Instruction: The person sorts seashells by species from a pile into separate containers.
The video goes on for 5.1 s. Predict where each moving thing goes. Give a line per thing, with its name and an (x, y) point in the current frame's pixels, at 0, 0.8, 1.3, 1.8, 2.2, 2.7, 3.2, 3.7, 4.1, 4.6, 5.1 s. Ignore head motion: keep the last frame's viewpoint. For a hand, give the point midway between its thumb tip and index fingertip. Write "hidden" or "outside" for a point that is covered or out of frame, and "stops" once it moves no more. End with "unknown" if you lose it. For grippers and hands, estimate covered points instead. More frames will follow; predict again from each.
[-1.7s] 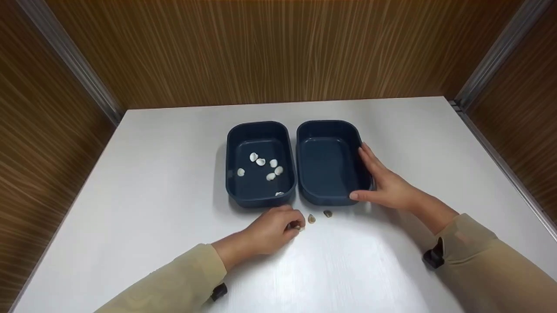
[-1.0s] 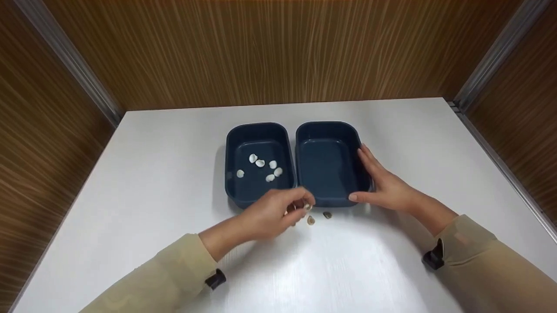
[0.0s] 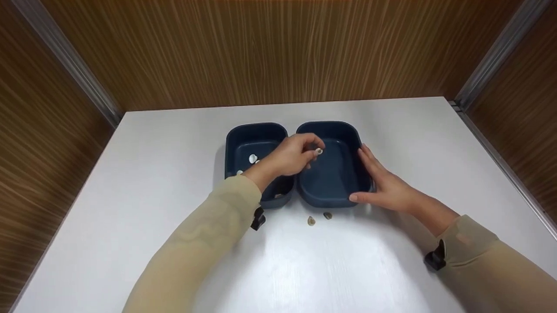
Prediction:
small white and brown seashell: (319, 151) (326, 185) stops
left hand: (325, 150) (327, 167) (322, 216) (318, 222) (316, 223) (317, 221) (317, 220) (316, 221) stops

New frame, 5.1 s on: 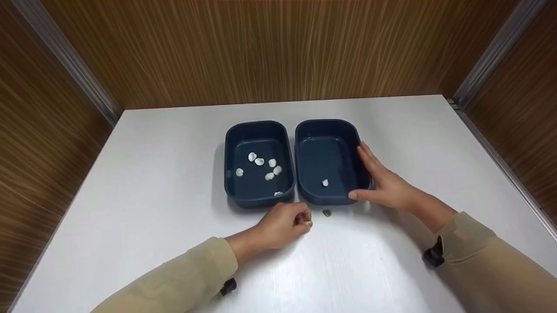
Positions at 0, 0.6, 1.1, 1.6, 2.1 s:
small tan seashell: (309, 223) (310, 225) (318, 221) (319, 170) hidden
left hand: (313, 222) (313, 224) (325, 218) (327, 170) unknown

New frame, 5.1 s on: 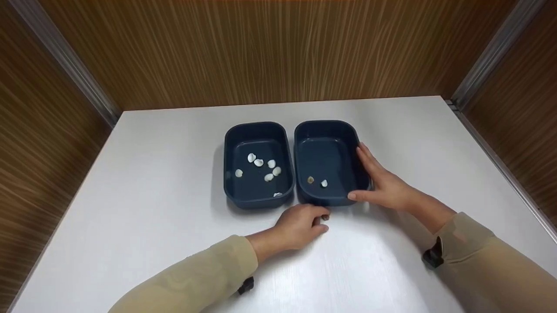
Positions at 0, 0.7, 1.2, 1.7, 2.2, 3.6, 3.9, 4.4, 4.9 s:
small dark brown seashell: (325, 217) (322, 220) (321, 223) (321, 223) (322, 224) (323, 229) (325, 227) (323, 188) hidden
left hand: (332, 221) (330, 222) (327, 222) (326, 223) (327, 223) (325, 228) (329, 226) (330, 188) unknown

